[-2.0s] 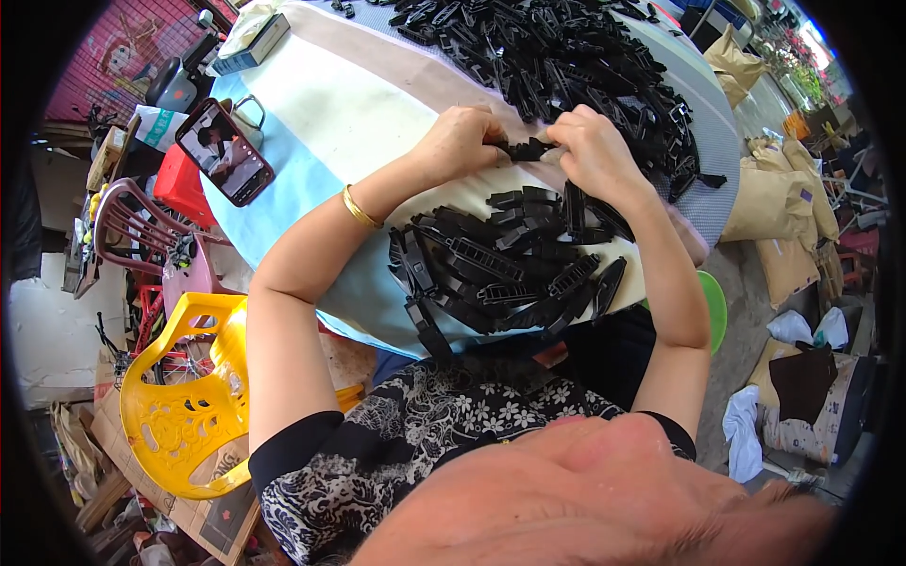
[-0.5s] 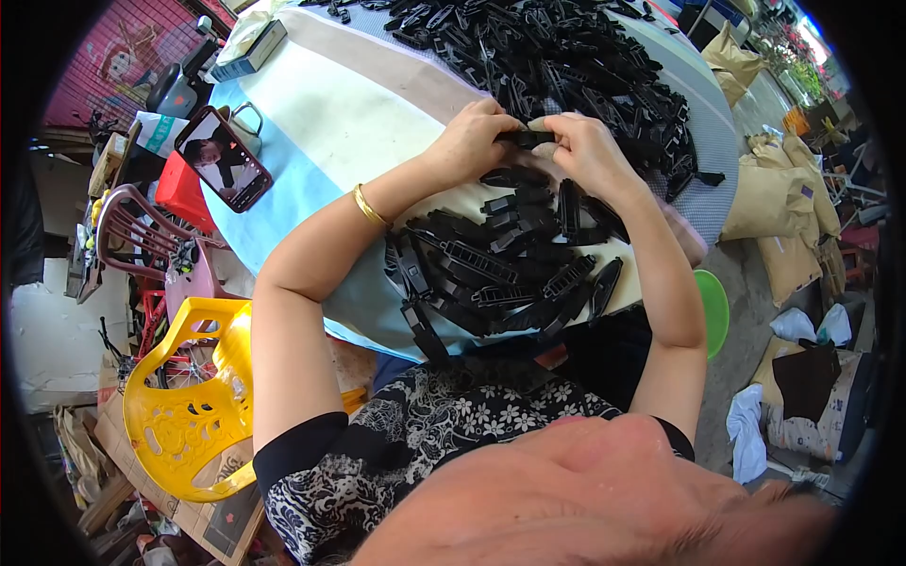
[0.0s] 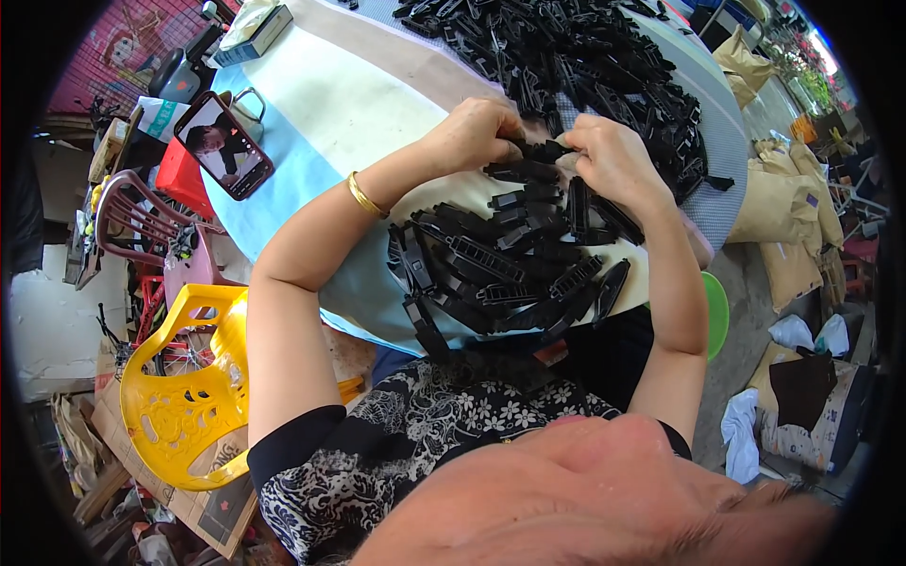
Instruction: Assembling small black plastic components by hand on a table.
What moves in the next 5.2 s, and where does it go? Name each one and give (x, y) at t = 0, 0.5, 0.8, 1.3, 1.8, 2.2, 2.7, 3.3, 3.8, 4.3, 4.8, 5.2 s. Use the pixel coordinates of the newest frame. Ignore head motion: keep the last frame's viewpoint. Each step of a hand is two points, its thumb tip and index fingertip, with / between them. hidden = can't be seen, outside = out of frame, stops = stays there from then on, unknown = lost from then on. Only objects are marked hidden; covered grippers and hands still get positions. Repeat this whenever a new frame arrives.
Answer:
black plastic buckle piece: (539, 150) (545, 168) (526, 176) stops
black plastic buckle piece: hidden (555, 121) (553, 123) (537, 143) (540, 140) (536, 138) (541, 140) (532, 161) stops
black plastic buckle piece: hidden hidden hidden hidden hidden hidden hidden hidden (632, 152) (531, 112) (537, 113) (541, 138)
left hand: (510, 154)/(513, 138) (512, 161)/(516, 153) (538, 114)/(559, 106) (519, 143)/(532, 128) (516, 140)/(530, 124) (515, 140)/(528, 123) (515, 142)/(520, 123) (496, 160)/(501, 149) (613, 170)/(619, 138) (512, 120)/(523, 111) (525, 128)/(535, 94) (513, 145)/(516, 127)
right hand: (581, 156)/(565, 147) (658, 113)/(654, 105) (659, 120)/(661, 111) (637, 84)/(633, 71) (633, 112)/(626, 94) (557, 139)/(548, 114) (582, 146)/(571, 133) (654, 106)/(650, 95) (658, 103)/(660, 98) (563, 128)/(543, 106) (550, 131)/(540, 112) (574, 147)/(558, 129)

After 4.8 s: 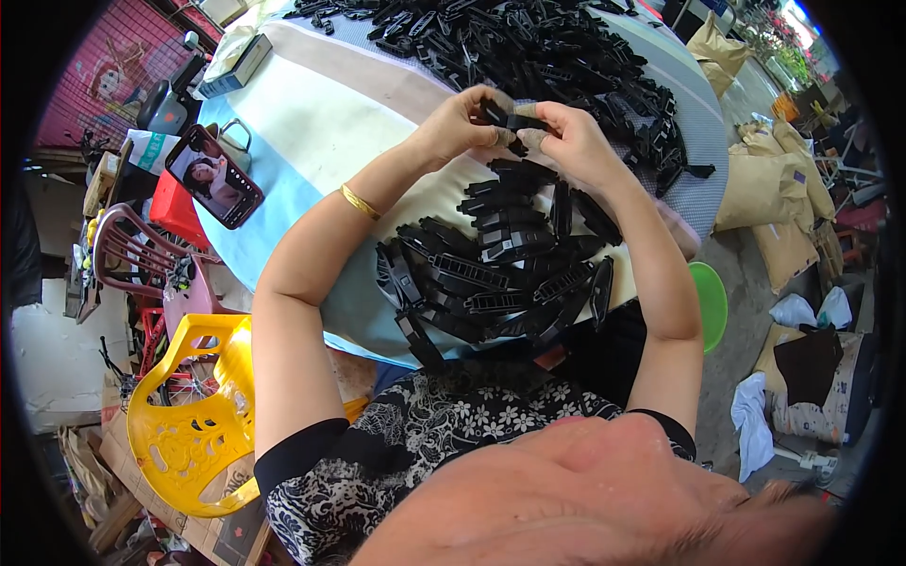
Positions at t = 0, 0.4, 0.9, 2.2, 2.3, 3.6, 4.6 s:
black plastic buckle piece: (512, 122) (518, 145) (514, 145) (517, 159) (517, 159) (517, 159) hidden
black plastic buckle piece: hidden (517, 119) (517, 119) (526, 137) (529, 138) (526, 138) (510, 144)
small black plastic clip: hidden hidden hidden hidden hidden (544, 122) (520, 142)
left hand: (501, 137)/(508, 103) (492, 155)/(493, 137) (486, 154)/(482, 139) (502, 145)/(507, 130) (505, 144)/(510, 131) (508, 146)/(512, 131) (488, 149)/(492, 135)
right hand: (526, 138)/(515, 120) (551, 150)/(534, 135) (548, 145)/(536, 130) (577, 60)/(576, 56) (577, 61)/(575, 56) (544, 113)/(539, 115) (545, 150)/(533, 137)

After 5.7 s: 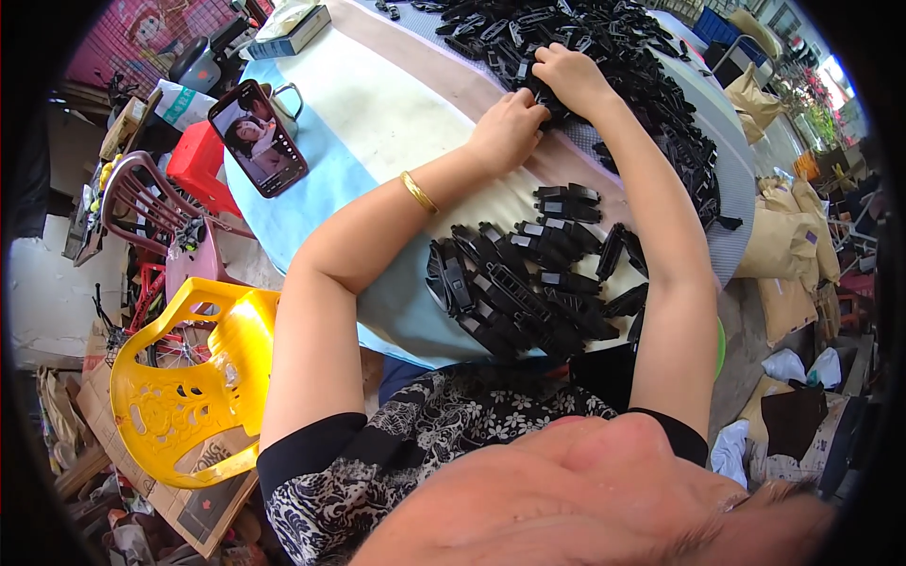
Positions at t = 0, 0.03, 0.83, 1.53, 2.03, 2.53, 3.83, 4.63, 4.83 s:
black plastic buckle piece: (541, 113) (540, 112) (551, 156) (567, 169) (582, 206) stops
black plastic buckle piece: hidden hidden hidden hidden hidden (568, 155) (572, 160) (571, 186) (578, 192)
left hand: (538, 136)/(545, 120) (536, 134)/(543, 120) (539, 151)/(552, 140) (546, 175)/(543, 159) (549, 203)/(551, 188) (549, 158)/(560, 145) (553, 167)/(553, 150) (557, 174)/(551, 160) (544, 145)/(556, 125)
right hand: (548, 74)/(542, 71) (546, 73)/(543, 71) (598, 186)/(590, 173) (588, 172)/(579, 162) (622, 173)/(628, 149) (611, 106)/(602, 94) (599, 177)/(590, 161) (597, 126)/(599, 114) (581, 74)/(609, 57)

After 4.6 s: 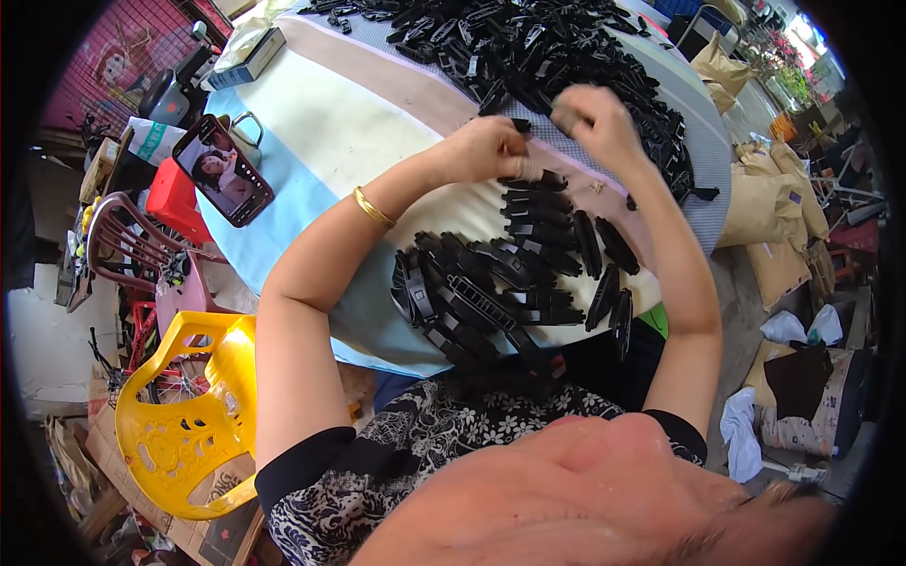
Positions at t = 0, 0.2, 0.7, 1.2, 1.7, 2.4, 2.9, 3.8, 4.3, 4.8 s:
black plastic buckle piece: (515, 125) (517, 126) (539, 156) (538, 159) (529, 154) (533, 158) (547, 191) (547, 200) (547, 200) (553, 216)
left hand: (526, 168)/(519, 155) (511, 140)/(521, 118) (529, 167)/(537, 149) (532, 170)/(540, 149) (524, 170)/(527, 149) (517, 166)/(513, 152) (524, 197)/(529, 183) (517, 161)/(524, 146) (521, 168)/(525, 150) (567, 240)/(572, 203)
right hand: (562, 115)/(564, 103) (544, 64)/(571, 44) (575, 25)/(585, 26) (599, 45)/(593, 38) (551, 148)/(544, 136) (549, 160)/(536, 142) (550, 111)/(577, 85) (642, 111)/(642, 101) (669, 176)/(694, 146) (609, 167)/(648, 123)

